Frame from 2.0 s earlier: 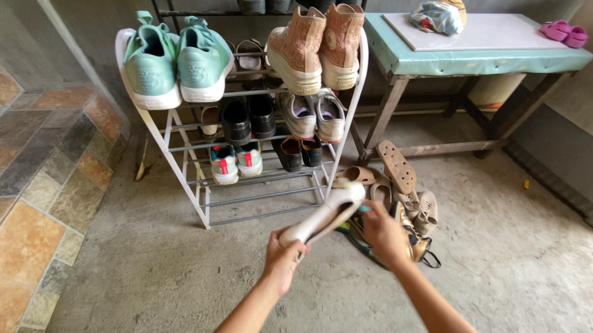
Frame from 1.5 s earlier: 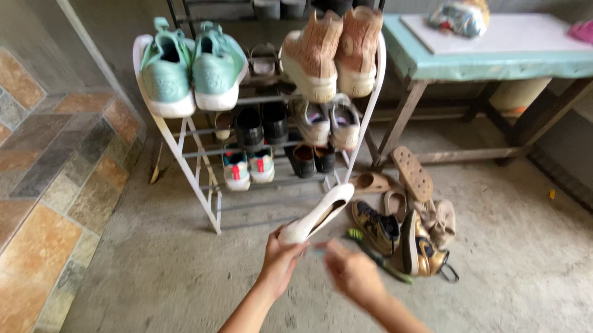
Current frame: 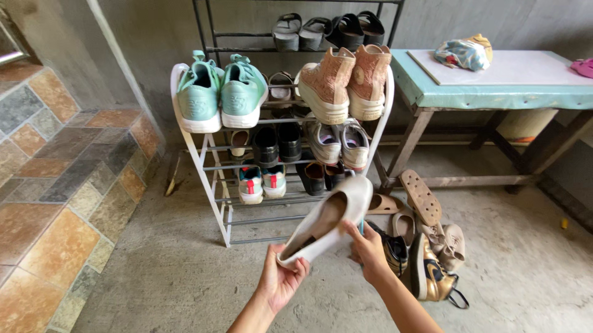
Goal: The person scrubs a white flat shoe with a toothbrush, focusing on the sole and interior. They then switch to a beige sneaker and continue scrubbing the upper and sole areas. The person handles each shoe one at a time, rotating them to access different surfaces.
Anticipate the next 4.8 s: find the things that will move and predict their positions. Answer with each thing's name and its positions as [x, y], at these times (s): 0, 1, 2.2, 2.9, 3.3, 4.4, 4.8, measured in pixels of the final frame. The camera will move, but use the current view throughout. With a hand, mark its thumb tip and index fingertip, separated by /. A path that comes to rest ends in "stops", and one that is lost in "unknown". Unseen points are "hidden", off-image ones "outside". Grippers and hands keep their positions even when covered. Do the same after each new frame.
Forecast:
white flat shoe: [326, 222] [301, 238] [292, 253] [295, 252] [273, 245] [282, 218] [300, 227]
blue and white toothbrush: [362, 225] [345, 220] [329, 234] [333, 232] [358, 214] [335, 243] [352, 224]
left hand: [284, 245]/[305, 248] [289, 225]/[300, 228] [276, 222]/[289, 224] [285, 221]/[307, 228] [309, 241]/[296, 232] [288, 280]/[292, 240] [293, 293]/[300, 241]
right hand: [348, 223]/[346, 228] [351, 223]/[339, 226] [337, 242]/[340, 245] [345, 242]/[351, 242] [364, 224]/[369, 223] [337, 244]/[338, 241] [359, 233]/[365, 236]

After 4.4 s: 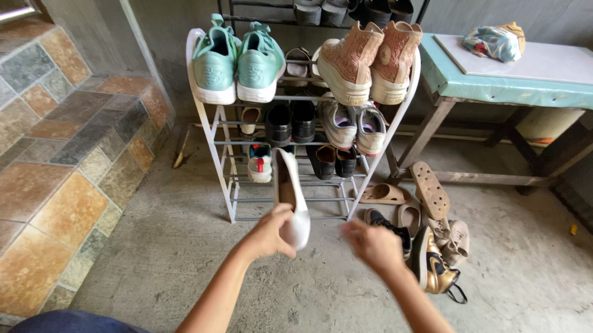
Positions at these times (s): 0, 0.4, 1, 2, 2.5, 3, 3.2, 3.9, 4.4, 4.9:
white flat shoe: [290, 199] [308, 209] [323, 223] [325, 241] [299, 228] [301, 217] [301, 207] [332, 222] [343, 196] [323, 172]
blue and white toothbrush: [341, 228] [359, 211] [377, 204] [333, 221] [319, 235] [329, 214] [336, 215] [361, 219] [379, 188] [353, 200]
left hand: [292, 260]/[298, 222] [296, 274]/[307, 223] [293, 282]/[320, 238] [309, 216]/[320, 224] [282, 201]/[295, 201] [286, 197]/[297, 197] [285, 194]/[295, 195] [318, 210]/[325, 223] [322, 229]/[308, 220] [306, 225]/[285, 207]
right hand: [344, 230]/[345, 227] [367, 220]/[372, 224] [385, 209]/[390, 217] [320, 240]/[334, 208] [324, 241]/[330, 245] [335, 224]/[341, 226] [354, 220]/[361, 224] [350, 216]/[347, 227] [381, 202]/[365, 210] [362, 208]/[362, 219]

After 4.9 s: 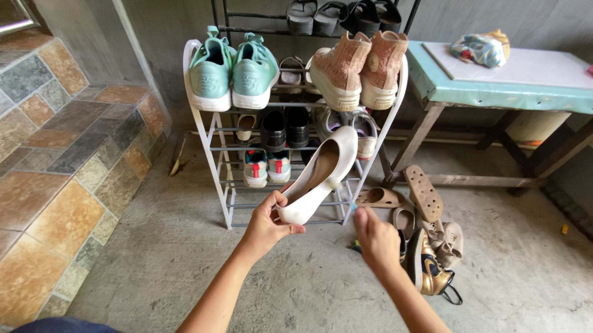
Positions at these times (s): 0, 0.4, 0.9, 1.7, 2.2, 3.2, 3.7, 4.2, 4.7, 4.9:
white flat shoe: [320, 178] [322, 181] [326, 192] [333, 193] [330, 194] [358, 234] [338, 226] [337, 214] [268, 184] [261, 196]
blue and white toothbrush: [349, 204] [336, 213] [320, 222] [405, 173] [401, 184] [393, 204] [375, 202] [320, 222] [310, 169] [300, 155]
left hand: [304, 229]/[283, 213] [303, 231]/[281, 212] [301, 236]/[282, 221] [283, 213]/[299, 204] [279, 209]/[297, 206] [341, 278]/[337, 240] [322, 268]/[318, 232] [315, 242]/[315, 223] [258, 206]/[260, 197] [253, 220]/[255, 210]
right hand: [359, 212]/[359, 223] [365, 214]/[368, 221] [343, 230]/[352, 238] [408, 191]/[399, 194] [369, 206]/[364, 196] [372, 223]/[383, 219] [377, 213]/[381, 218] [330, 232]/[339, 223] [328, 181]/[320, 167] [322, 162]/[311, 142]

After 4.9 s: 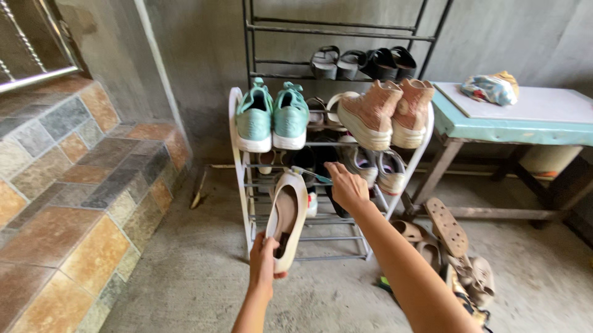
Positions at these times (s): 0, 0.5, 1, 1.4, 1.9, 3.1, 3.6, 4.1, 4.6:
white flat shoe: [287, 220] [276, 201] [309, 212] [320, 212] [312, 210] [402, 213] stops
white flat shoe: [428, 253] [428, 253] [428, 253] [428, 253] [428, 253] [359, 193] [361, 239] [353, 245] [372, 271]
blue and white toothbrush: [317, 177] [308, 162] [322, 224] [343, 226] [350, 268] [348, 215] [345, 272] [382, 232] [388, 261]
left hand: [275, 243]/[274, 232] [270, 235]/[270, 225] [307, 233]/[309, 229] [319, 234]/[323, 235] [304, 217]/[304, 215] [343, 243]/[342, 229] [342, 256]/[337, 266] [337, 257]/[335, 244] [351, 290]/[350, 265]
right hand: [338, 183]/[327, 164] [324, 170]/[319, 148] [314, 234]/[327, 236] [326, 233]/[331, 238] [340, 279]/[339, 280] [361, 229]/[356, 218] [349, 288]/[351, 279] [392, 242]/[389, 231] [398, 264]/[397, 255]

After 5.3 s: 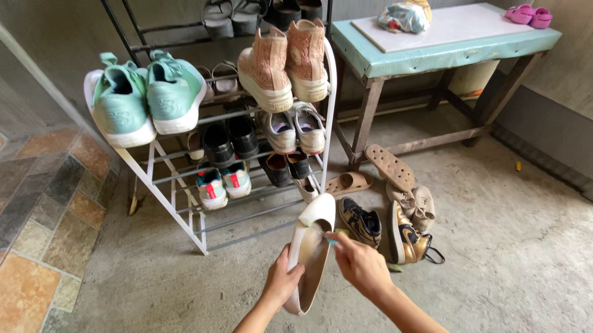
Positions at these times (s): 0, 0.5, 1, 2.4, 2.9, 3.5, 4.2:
white flat shoe: [309, 253] [310, 245] [307, 247] [301, 248] [285, 239] [277, 218] [257, 205]
blue and white toothbrush: [325, 237] [343, 224] [372, 205] [327, 229] [305, 255] [301, 251] [291, 245]
left hand: [304, 265]/[299, 243] [301, 262]/[297, 238] [301, 264]/[302, 239] [292, 263]/[290, 239] [285, 251]/[274, 223] [276, 257]/[263, 214] [279, 250]/[267, 218]
right hand: [343, 242]/[337, 233] [346, 230]/[346, 221] [371, 210]/[368, 200] [338, 250]/[331, 234] [329, 271]/[318, 250] [325, 265]/[309, 253] [307, 258]/[302, 246]

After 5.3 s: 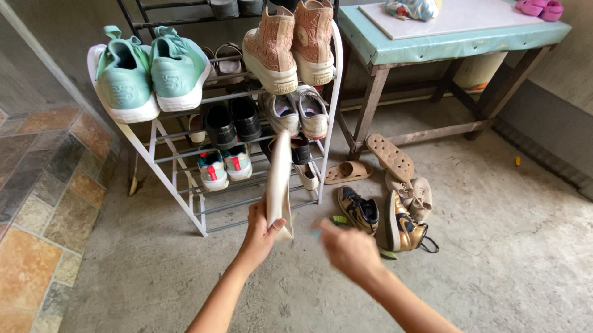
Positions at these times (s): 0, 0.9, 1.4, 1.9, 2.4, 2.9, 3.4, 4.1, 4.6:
white flat shoe: [279, 187] [279, 213] [294, 217] [294, 221] [322, 205] [312, 207] [291, 206] [304, 212] [292, 191]
blue and white toothbrush: [313, 232] [320, 238] [324, 225] [328, 212] [357, 182] [356, 174] [331, 203] [322, 213] [327, 186]
left hand: [284, 219]/[271, 195] [261, 211]/[282, 223] [295, 232]/[285, 226] [292, 239]/[282, 227] [303, 247]/[296, 218] [276, 220]/[288, 223] [267, 220]/[268, 222] [287, 225]/[285, 229] [284, 202]/[282, 205]
right hand: [326, 236]/[320, 225] [328, 246]/[319, 229] [333, 231]/[323, 228] [339, 218]/[329, 211] [346, 196]/[345, 206] [361, 189]/[352, 198] [337, 217]/[337, 217] [331, 217]/[334, 221] [338, 190]/[346, 201]

